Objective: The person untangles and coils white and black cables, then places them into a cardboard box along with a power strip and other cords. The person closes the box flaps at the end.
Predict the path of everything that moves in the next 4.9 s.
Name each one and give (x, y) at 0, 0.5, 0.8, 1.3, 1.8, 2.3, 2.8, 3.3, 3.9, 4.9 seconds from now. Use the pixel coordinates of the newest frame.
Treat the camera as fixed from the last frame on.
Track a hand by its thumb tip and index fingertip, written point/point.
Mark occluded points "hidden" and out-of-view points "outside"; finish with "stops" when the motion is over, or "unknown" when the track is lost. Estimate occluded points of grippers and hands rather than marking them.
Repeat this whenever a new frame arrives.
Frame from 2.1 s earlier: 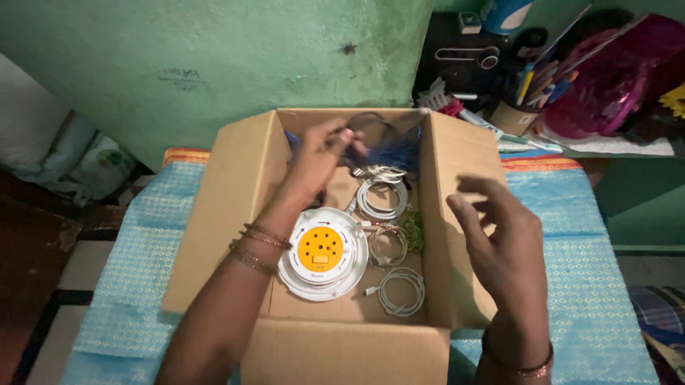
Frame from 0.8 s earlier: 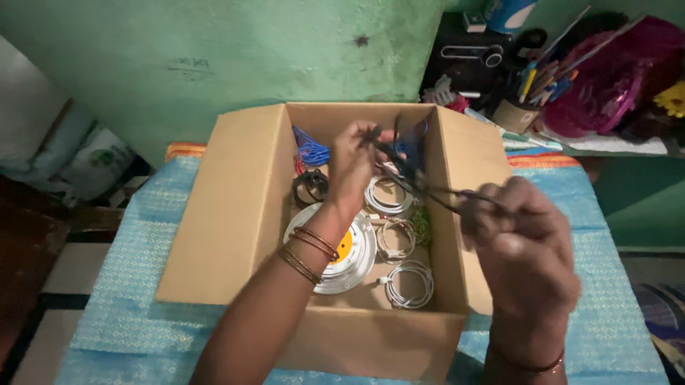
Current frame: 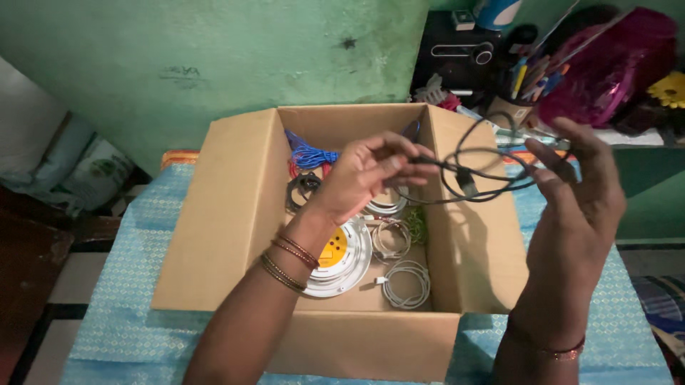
black USB cable: (476, 171) (483, 192) (493, 189) (517, 166) (461, 123) (448, 148) (503, 146) (477, 169) (536, 160) (442, 132)
left hand: (404, 157)/(414, 153) (404, 161)/(416, 151) (425, 198)/(431, 187) (404, 154)/(370, 159) (462, 199)/(442, 141) (396, 132)/(399, 120) (323, 99)/(328, 93) (339, 106)/(343, 103) (403, 131)/(403, 125) (343, 109)/(364, 118)
right hand: (541, 169)/(567, 123) (562, 159)/(561, 152) (594, 163)/(605, 155) outside (591, 168)/(590, 148) (609, 183)/(608, 133) outside (599, 175)/(620, 152) (545, 174)/(547, 163) (493, 174)/(497, 164)

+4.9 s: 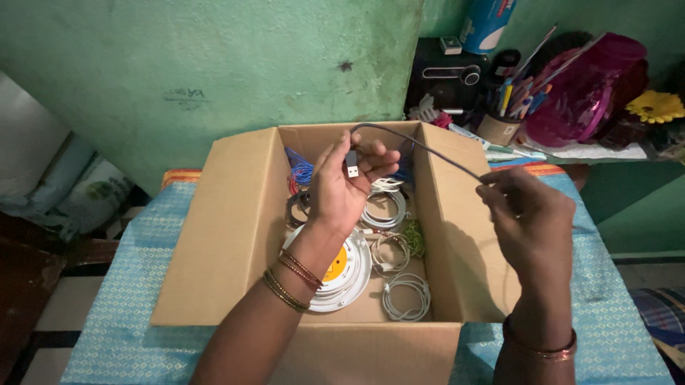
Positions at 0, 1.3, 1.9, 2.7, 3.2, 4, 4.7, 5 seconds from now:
black USB cable: (433, 152) (478, 205) (480, 186) (410, 177) (454, 203) (452, 177) (465, 150) (468, 151)
left hand: (341, 132)/(360, 140) (440, 211)/(435, 197) (375, 144)/(378, 171) (430, 191)/(429, 173) (449, 233)/(451, 227) (404, 167)/(396, 171) (323, 127)/(331, 136) (327, 130)/(336, 137)
right hand: (483, 190)/(486, 181) (505, 212)/(524, 197) (518, 211)/(514, 198) (433, 242)/(427, 228) (478, 236)/(480, 230) (657, 219)/(520, 214) (642, 217)/(641, 212) unknown

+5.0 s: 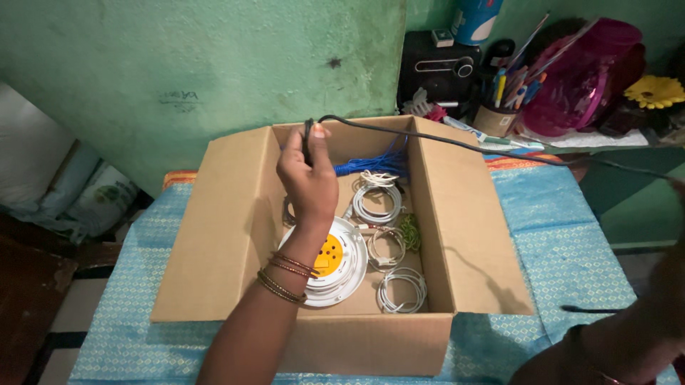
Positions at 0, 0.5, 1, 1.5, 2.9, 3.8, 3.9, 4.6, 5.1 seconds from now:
black USB cable: (460, 143) (448, 159) (418, 187) (428, 179) (394, 182) (354, 150) (357, 154) (419, 198) (377, 161)
left hand: (317, 128)/(326, 135) (385, 167)/(378, 184) (402, 183)/(383, 207) (386, 172)/(370, 198) (407, 180)/(403, 184) (330, 128)/(353, 139) (346, 133)/(368, 143) (402, 201)/(408, 221) (357, 144)/(388, 148)

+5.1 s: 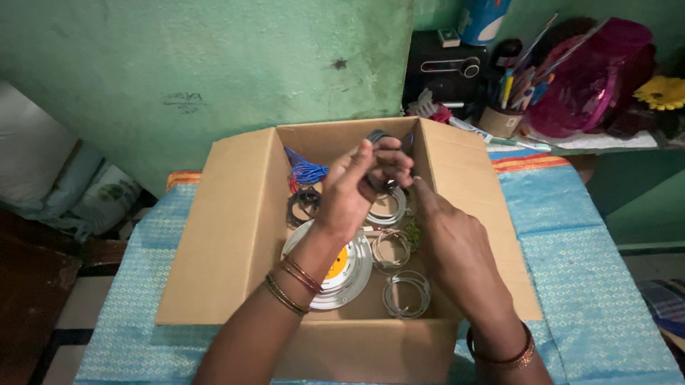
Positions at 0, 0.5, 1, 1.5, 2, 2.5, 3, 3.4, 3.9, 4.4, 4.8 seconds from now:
black USB cable: (382, 160) (391, 158) (390, 186) (435, 206) (430, 208) (416, 181) (413, 179) (417, 184) (424, 200) (431, 197) (429, 199)
left hand: (362, 143)/(394, 147) (356, 144)/(385, 157) (361, 159)/(380, 193) (404, 194)/(425, 201) (422, 190)/(418, 205) (387, 156)/(393, 174) (389, 156)/(390, 177) (400, 166)/(396, 177) (407, 194)/(410, 185) (426, 190)/(428, 182) (416, 182)/(423, 179)
right hand: (435, 232)/(421, 180) (418, 212)/(419, 183) (422, 204)/(418, 197) (464, 204)/(462, 188) (458, 203)/(463, 186) (557, 179)/(562, 155) (596, 223)/(557, 189) (568, 220)/(538, 198) (432, 212)/(438, 189) (452, 194)/(462, 199) (451, 195)/(452, 197)

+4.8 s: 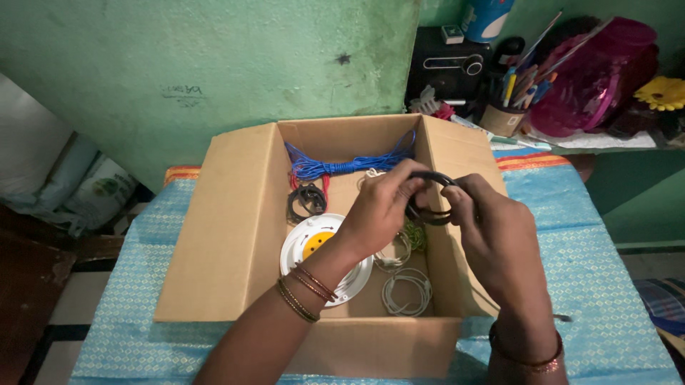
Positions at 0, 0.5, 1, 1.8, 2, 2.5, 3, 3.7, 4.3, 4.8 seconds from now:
black USB cable: (431, 196) (412, 178) (425, 176) (464, 172) (466, 173) (448, 176) (440, 179) (437, 178) (433, 177) (394, 154)
left hand: (419, 179)/(426, 176) (396, 159)/(407, 165) (408, 161)/(412, 163) (416, 195)/(450, 168) (426, 193)/(447, 172) (435, 211)/(442, 198) (436, 203)/(434, 192) (425, 192)/(427, 181) (422, 185)/(435, 182) (373, 149)/(386, 153)
right hand: (453, 192)/(454, 195) (415, 214)/(431, 192) (428, 197)/(422, 187) (479, 188)/(467, 186) (476, 188)/(467, 188) (460, 187)/(464, 196) (458, 192)/(459, 193) (435, 198)/(450, 183) (426, 208)/(436, 185) (413, 225)/(415, 194)

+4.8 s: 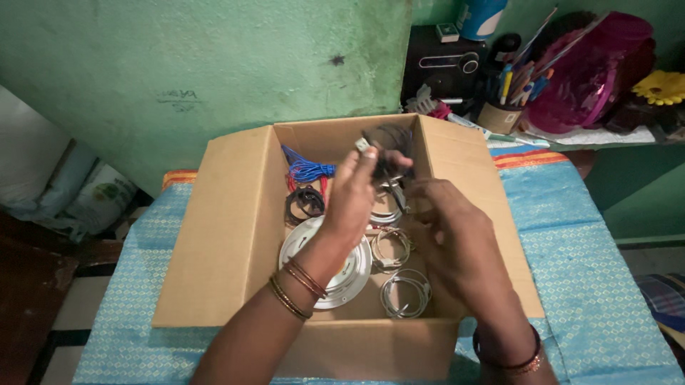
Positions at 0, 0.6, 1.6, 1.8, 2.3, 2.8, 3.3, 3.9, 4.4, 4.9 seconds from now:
black USB cable: (390, 155) (439, 211) (428, 201) (429, 215) (431, 238) (424, 204) (432, 195) (430, 201) (425, 194) (416, 195)
left hand: (369, 150)/(382, 154) (437, 207)/(439, 223) (425, 192)/(421, 179) (429, 203)/(427, 196) (435, 224)/(445, 214) (421, 190)/(427, 184) (422, 202)/(419, 154) (427, 194)/(432, 187) (410, 178)/(421, 182) (413, 176)/(425, 184)
right hand: (410, 227)/(411, 195) (461, 210)/(460, 208) (480, 219)/(486, 209) (473, 218)/(489, 204) (445, 223)/(458, 172) (434, 210)/(429, 176) (449, 196)/(443, 171) (443, 189)/(444, 167) (439, 201)/(426, 172) (415, 203)/(425, 185)

